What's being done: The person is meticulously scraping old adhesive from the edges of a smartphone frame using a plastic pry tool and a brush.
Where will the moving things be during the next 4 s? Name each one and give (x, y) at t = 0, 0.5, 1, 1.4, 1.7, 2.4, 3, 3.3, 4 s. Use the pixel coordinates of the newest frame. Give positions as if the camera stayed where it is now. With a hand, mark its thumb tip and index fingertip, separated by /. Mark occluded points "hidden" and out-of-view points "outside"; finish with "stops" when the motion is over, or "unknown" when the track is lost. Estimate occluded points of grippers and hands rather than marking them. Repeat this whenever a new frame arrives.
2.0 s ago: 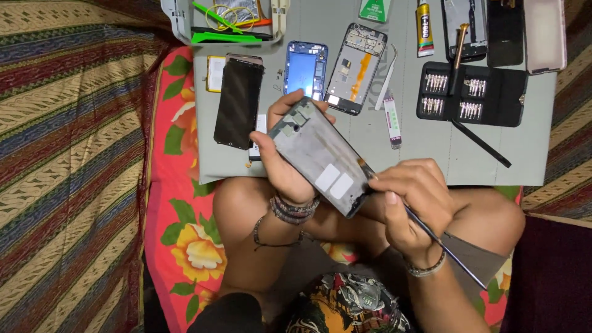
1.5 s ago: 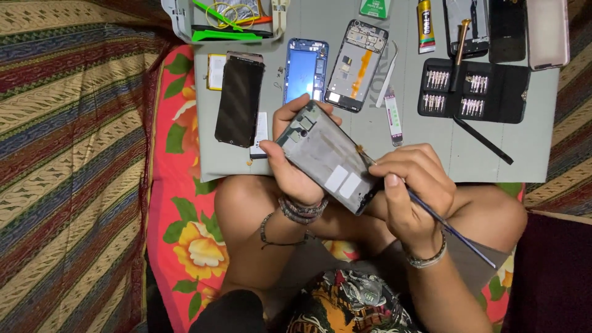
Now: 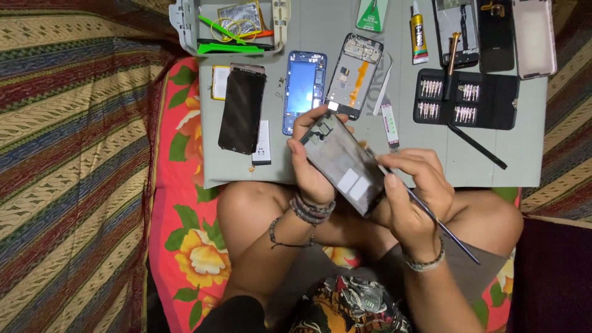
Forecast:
gray smartphone frame with two white stickers: (344, 164) (351, 177) (363, 181) (370, 196) (364, 196) (367, 218) (365, 225) (370, 223) (369, 218)
thin blue-handled paintbrush: (420, 203) (405, 205) (417, 232) (481, 203) (470, 221) (441, 224) (441, 251) (443, 252) (463, 253)
left hand: (285, 140)/(321, 109) (312, 147)/(339, 121) (331, 151)/(352, 119) (331, 148)/(361, 135) (319, 144)/(357, 131) (336, 166)/(366, 156) (331, 172)/(377, 163) (340, 174)/(378, 164) (332, 165)/(371, 159)
right hand: (387, 171)/(381, 160) (377, 175)/(377, 170) (384, 197)/(383, 196) (456, 166)/(452, 160) (423, 189)/(425, 188) (412, 183)/(404, 178) (400, 211)/(391, 205) (400, 207)/(396, 201) (412, 208)/(409, 202)

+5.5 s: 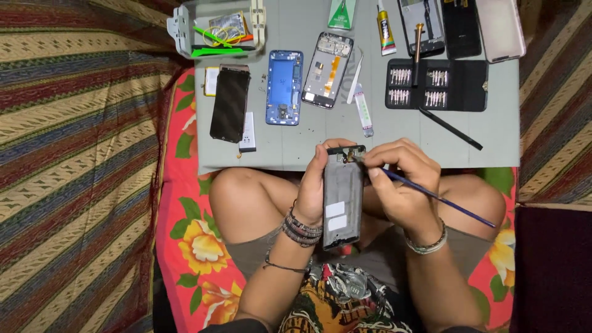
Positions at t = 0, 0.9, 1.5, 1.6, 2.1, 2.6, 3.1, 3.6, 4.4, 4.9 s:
gray smartphone frame with two white stickers: (343, 197) (336, 189) (334, 188) (336, 187) (343, 194) (321, 179) (319, 171) (331, 182) stops
thin blue-handled paintbrush: (422, 190) (417, 179) (409, 175) (414, 177) (399, 193) (419, 189) (426, 197) (415, 182) (415, 187) (409, 181)
left hand: (318, 144)/(352, 145) (315, 142)/(343, 142) (315, 145)/(337, 142) (313, 144)/(336, 142) (322, 148)/(345, 145) (280, 138)/(311, 131) (274, 133)/(312, 123) (293, 143)/(329, 133) (303, 142)/(334, 134) (308, 143)/(336, 136)
right hand: (369, 164)/(366, 166) (369, 160)/(363, 160) (372, 152)/(365, 150) (377, 153)/(369, 152) (350, 167)/(346, 168) (373, 170)/(370, 168) (380, 174)/(378, 172) (379, 140)/(378, 139) (370, 148)/(368, 146) (368, 144)/(363, 145)

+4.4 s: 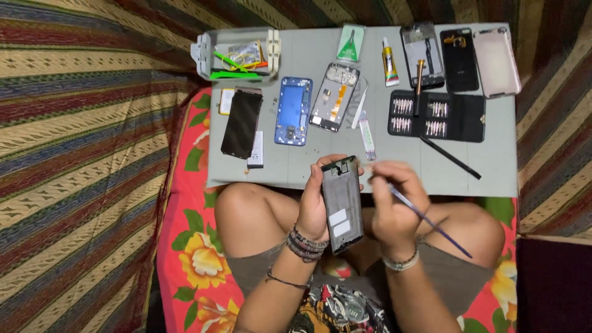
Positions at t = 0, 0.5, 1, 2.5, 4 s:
gray smartphone frame with two white stickers: (342, 204) (342, 205) (340, 203) (349, 189) (312, 163)
thin blue-handled paintbrush: (417, 211) (411, 206) (429, 204) (415, 218) (417, 212)
left hand: (313, 164)/(341, 159) (317, 166)/(343, 160) (304, 160)/(340, 154) (318, 152)/(346, 141) (272, 165)/(316, 130)
right hand: (376, 173)/(373, 171) (373, 169)/(369, 170) (393, 167)/(391, 165) (374, 181)/(369, 178) (393, 189)/(372, 183)

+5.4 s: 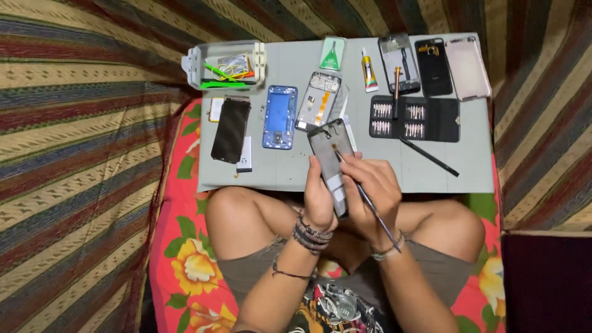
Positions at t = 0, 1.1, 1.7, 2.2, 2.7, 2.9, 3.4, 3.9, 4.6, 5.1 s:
gray smartphone frame with two white stickers: (331, 166) (333, 183) (295, 148) (295, 145) (296, 145) (300, 145) (309, 145) (296, 149) (272, 148) (277, 108)
thin blue-handled paintbrush: (366, 198) (358, 179) (377, 197) (364, 206) (355, 206) (350, 214) (399, 195) (400, 193) (338, 153) (331, 130)
left hand: (311, 155)/(342, 145) (311, 172)/(329, 172) (257, 144)/(300, 129) (255, 153)/(299, 124) (258, 149)/(299, 123) (262, 150)/(303, 125) (271, 141)/(304, 118) (261, 157)/(290, 124) (243, 167)/(269, 123) (241, 114)/(281, 77)
right hand: (343, 173)/(339, 166) (346, 162)/(339, 157) (359, 192)/(353, 189) (351, 188)/(347, 188) (351, 188)/(346, 188) (342, 199)/(337, 199) (392, 186)/(393, 180) (384, 186)/(386, 184) (342, 182)/(343, 156) (340, 154)/(352, 133)

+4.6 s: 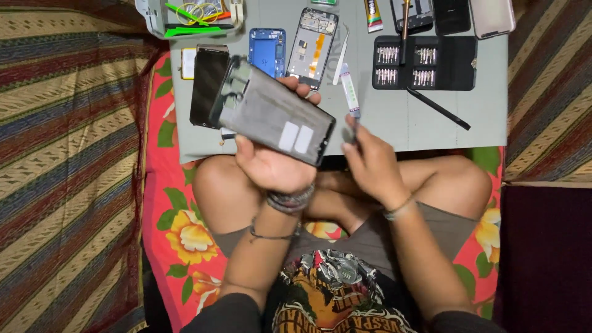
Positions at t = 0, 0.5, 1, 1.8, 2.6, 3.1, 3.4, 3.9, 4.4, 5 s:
gray smartphone frame with two white stickers: (274, 112) (277, 59) (267, 42) (250, 67) (247, 82) (248, 87) (245, 99) (242, 98) (241, 96) (247, 75)
thin blue-handled paintbrush: (355, 116) (344, 87) (327, 73) stops
black plastic pry tool: (438, 108) (438, 108) (415, 111) (367, 85) (338, 102) (318, 120) (304, 135) (300, 136) (307, 141) (333, 135)
left hand: (241, 137)/(269, 78) (231, 68)/(279, 16) (223, 49)/outside (206, 91)/(261, 32) (214, 129)/(255, 48) (221, 136)/(257, 53) (229, 147)/(250, 63) (224, 146)/(243, 65) (217, 141)/(239, 63) (198, 93)/(247, 38)
right hand: (347, 149)/(349, 118) (344, 116)/(358, 91) (422, 120)/(422, 107) (425, 84)/(372, 91) (336, 109)/(335, 100) (319, 122)/(322, 111) (308, 130)/(311, 126) (303, 130)/(304, 128) (306, 132)/(308, 130) (326, 132)/(327, 117)

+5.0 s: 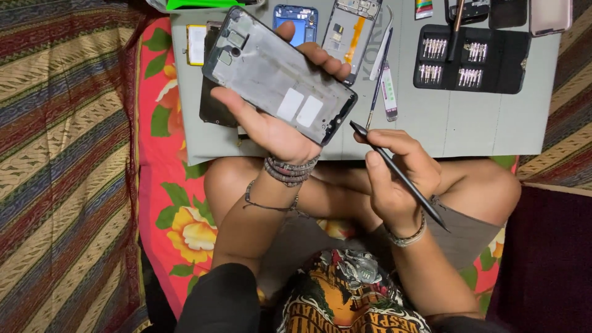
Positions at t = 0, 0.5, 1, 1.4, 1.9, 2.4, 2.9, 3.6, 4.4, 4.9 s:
gray smartphone frame with two white stickers: (280, 78) (287, 75) (293, 75) (298, 75) (298, 59) (305, 61) (230, 50) (202, 41) (258, 98) (270, 103)
black plastic pry tool: (400, 177) (403, 173) (405, 173) (402, 172) (452, 109) (414, 103) (419, 98) (411, 89) stops
left hand: (211, 96)/(287, 28) (217, 87)/(306, 26) (223, 83)/(314, 26) (229, 82)/(321, 30) (237, 51)/(322, 13) (252, 48)/(328, 23) (163, 64)/outside (154, 41)/outside (224, 83)/(277, 59) (239, 86)/(290, 67)
right hand: (370, 154)/(374, 137) (366, 155)/(366, 141) (369, 156)/(370, 145) (368, 156)/(368, 145) (432, 115)/(428, 122) (410, 108)/(416, 95) (417, 104)/(424, 97) (439, 128)/(441, 120) (329, 152)/(332, 143) (346, 143)/(346, 129)

